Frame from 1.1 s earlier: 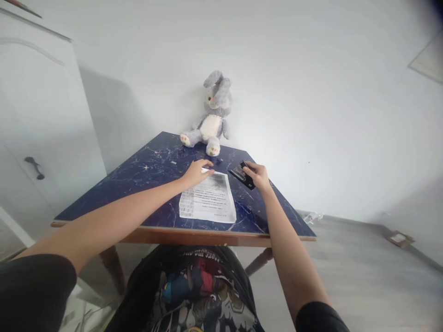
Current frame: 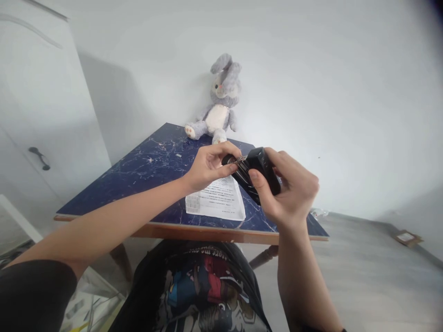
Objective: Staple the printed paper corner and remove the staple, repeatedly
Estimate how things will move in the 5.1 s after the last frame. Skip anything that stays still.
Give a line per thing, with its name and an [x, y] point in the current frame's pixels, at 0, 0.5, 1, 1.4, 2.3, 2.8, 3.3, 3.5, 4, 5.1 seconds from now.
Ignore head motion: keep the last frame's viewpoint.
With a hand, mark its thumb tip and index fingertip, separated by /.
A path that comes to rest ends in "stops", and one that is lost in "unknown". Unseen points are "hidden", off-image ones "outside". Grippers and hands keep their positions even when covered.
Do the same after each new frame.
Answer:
black stapler with orange button: [255, 174] [243, 167] [249, 178] [245, 178] [257, 174] [224, 176] [222, 175] [223, 173] [222, 170] [226, 175]
left hand: [239, 167]/[242, 161] [232, 161]/[235, 157] [211, 173]/[206, 168] [216, 170]/[214, 165] [219, 183]/[223, 178] [212, 159]/[215, 166] [211, 163]/[212, 167] [211, 163]/[212, 164] [216, 163]/[216, 165] [216, 168]/[219, 167]
right hand: [254, 173]/[253, 154] [244, 171]/[240, 154] [249, 177]/[243, 170] [243, 178]/[237, 173] [255, 175]/[258, 172] [232, 173]/[223, 168] [233, 177]/[226, 168] [226, 181]/[224, 171] [232, 174]/[221, 171] [229, 182]/[227, 172]

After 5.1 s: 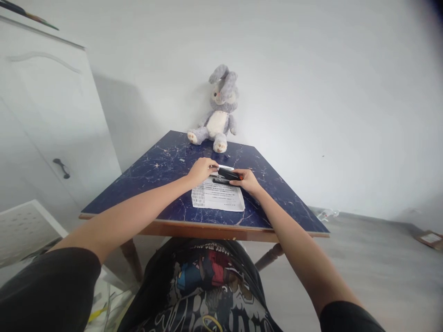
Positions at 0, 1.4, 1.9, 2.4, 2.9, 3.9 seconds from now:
right hand: [230, 182]/[228, 174] [250, 171]/[250, 169] [252, 171]/[250, 167] [245, 173]/[240, 172] [243, 176]/[238, 176] [223, 185]/[222, 181]

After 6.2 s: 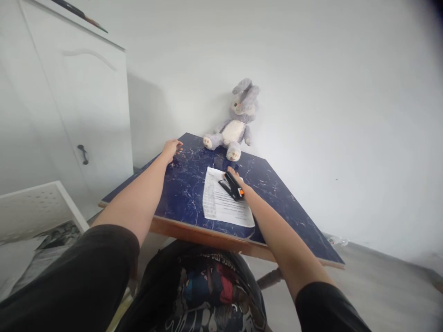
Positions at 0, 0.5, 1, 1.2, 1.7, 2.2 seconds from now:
right hand: [225, 174]/[224, 168] [200, 167]/[197, 161] [219, 175]/[215, 168] [218, 175]/[216, 168] [229, 180]/[225, 172] [245, 193]/[242, 190]

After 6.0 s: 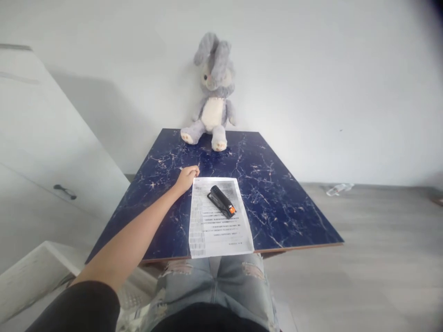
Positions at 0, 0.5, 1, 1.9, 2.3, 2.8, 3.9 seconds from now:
black stapler with orange button: [221, 201] [221, 201] [228, 191] [238, 176] [234, 179] [248, 172] [220, 187]
printed white paper: [219, 214] [219, 214] [219, 214] [216, 207] [212, 208] [216, 202] [216, 202]
left hand: [196, 174]/[197, 178] [207, 178]/[208, 180] [206, 177]/[209, 177] [202, 172]/[209, 174] [203, 173]/[210, 175] [209, 185]/[211, 178] [202, 165]/[209, 172]

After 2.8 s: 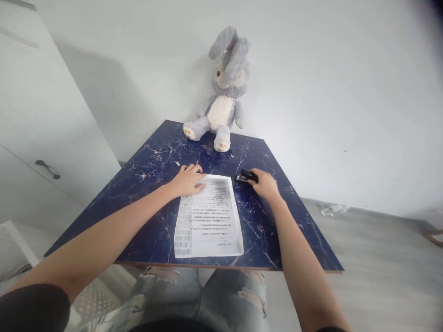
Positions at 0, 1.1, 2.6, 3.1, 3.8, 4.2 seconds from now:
black stapler with orange button: [248, 177] [216, 189] [220, 181] [220, 182] stops
silver strip of staples: hidden hidden [188, 170] [194, 171] [199, 169] [198, 167]
left hand: [204, 184]/[207, 178] [201, 163]/[206, 171] [192, 164]/[193, 160] [192, 176]/[192, 167] [206, 176]/[202, 172] [207, 180]/[206, 181]
right hand: [250, 179]/[248, 172] [225, 196]/[215, 180] [219, 186]/[220, 182] [221, 187]/[223, 184] [223, 187]/[223, 183] [223, 192]/[221, 185]

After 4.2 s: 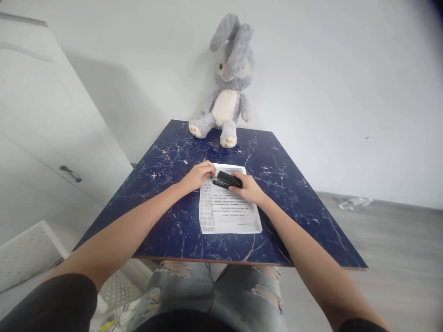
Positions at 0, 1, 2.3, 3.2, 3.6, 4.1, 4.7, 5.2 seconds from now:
black stapler with orange button: [228, 181] [244, 168] [230, 181] stops
left hand: [214, 176]/[214, 178] [208, 165]/[206, 163] [215, 169]/[215, 173] [211, 166]/[211, 161] [218, 177]/[217, 177] stops
right hand: [231, 188]/[230, 181] [243, 173]/[245, 172] [232, 187]/[232, 183] stops

